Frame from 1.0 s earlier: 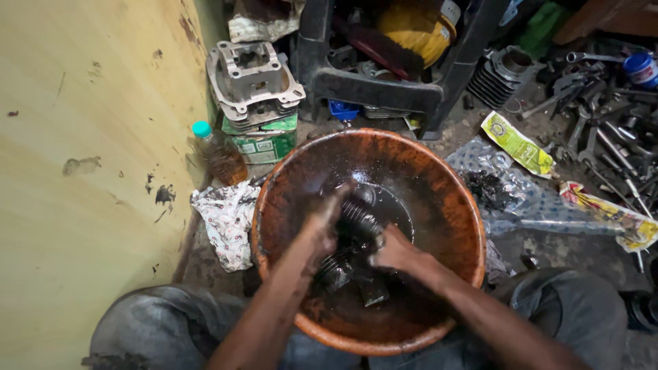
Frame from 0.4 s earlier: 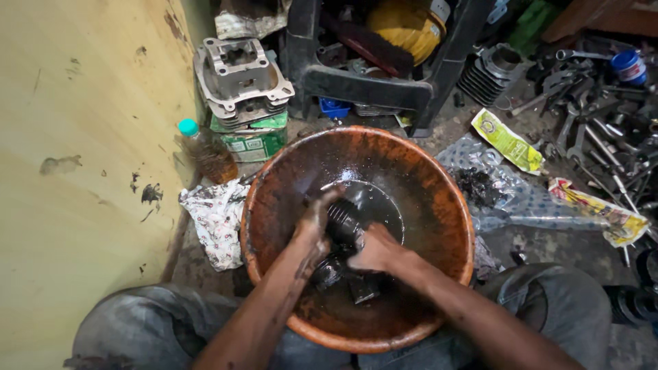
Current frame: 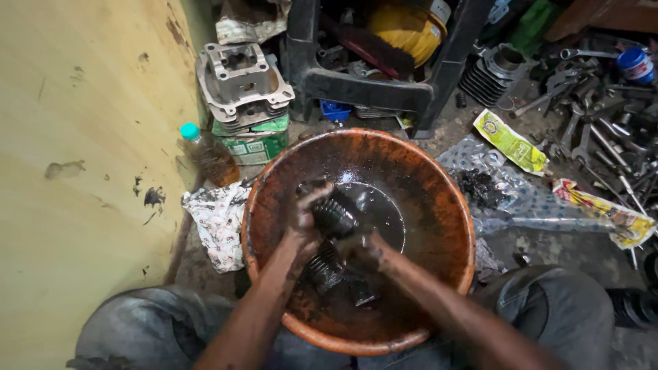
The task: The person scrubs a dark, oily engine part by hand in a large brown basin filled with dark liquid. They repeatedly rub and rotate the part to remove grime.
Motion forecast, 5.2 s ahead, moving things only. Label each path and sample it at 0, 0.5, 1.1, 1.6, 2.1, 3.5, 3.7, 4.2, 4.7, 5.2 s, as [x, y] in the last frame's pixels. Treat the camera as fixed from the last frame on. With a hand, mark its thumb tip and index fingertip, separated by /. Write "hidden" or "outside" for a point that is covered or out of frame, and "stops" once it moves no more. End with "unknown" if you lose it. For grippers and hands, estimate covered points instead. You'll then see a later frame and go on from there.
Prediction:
black ribbed cylindrical part: [334, 216] [333, 211] [310, 201] [318, 208] [320, 205] [323, 204] [318, 205] [311, 199] [304, 195] [301, 196]
left hand: [322, 187]/[329, 182] [304, 179]/[318, 180] [286, 180]/[301, 178] [296, 180]/[311, 180] [294, 184]/[311, 185] [296, 174]/[318, 181] [290, 172]/[310, 178] [270, 176]/[292, 175] [271, 173]/[286, 168] [276, 168]/[294, 162]
right hand: [343, 251]/[337, 230] [338, 245]/[330, 227] [384, 194]/[376, 201] [383, 196]/[381, 200] [381, 211]/[373, 206] [361, 236]/[349, 210] [363, 251]/[346, 215] [346, 257]/[335, 232] [432, 176]/[417, 167] [494, 163]/[503, 163]

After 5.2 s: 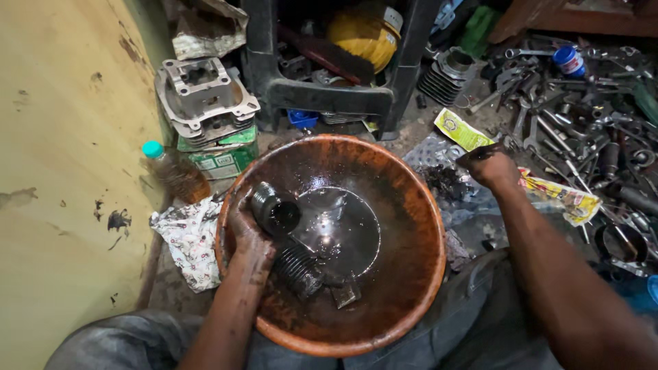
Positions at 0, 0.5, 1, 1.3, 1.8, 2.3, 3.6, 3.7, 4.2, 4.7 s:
black ribbed cylindrical part: [275, 210] [291, 212] [295, 218] [298, 221] [293, 217] [265, 205] [280, 215] [281, 215] [291, 217] [295, 218]
left hand: [246, 184]/[265, 177] [261, 191]/[280, 190] [271, 194]/[292, 195] [278, 193]/[291, 191] [264, 187]/[280, 190] [232, 191]/[254, 178] [243, 193]/[268, 188] [249, 194]/[273, 189] [259, 195]/[277, 192] [256, 197]/[279, 194]
right hand: [460, 164]/[468, 163] [437, 170]/[428, 158] [348, 239]/[332, 226] [346, 230]/[337, 223] [322, 275]/[322, 262] [338, 261]/[315, 230] [328, 241]/[319, 219] [328, 254]/[310, 225] [331, 251]/[319, 238] [319, 270]/[315, 242]

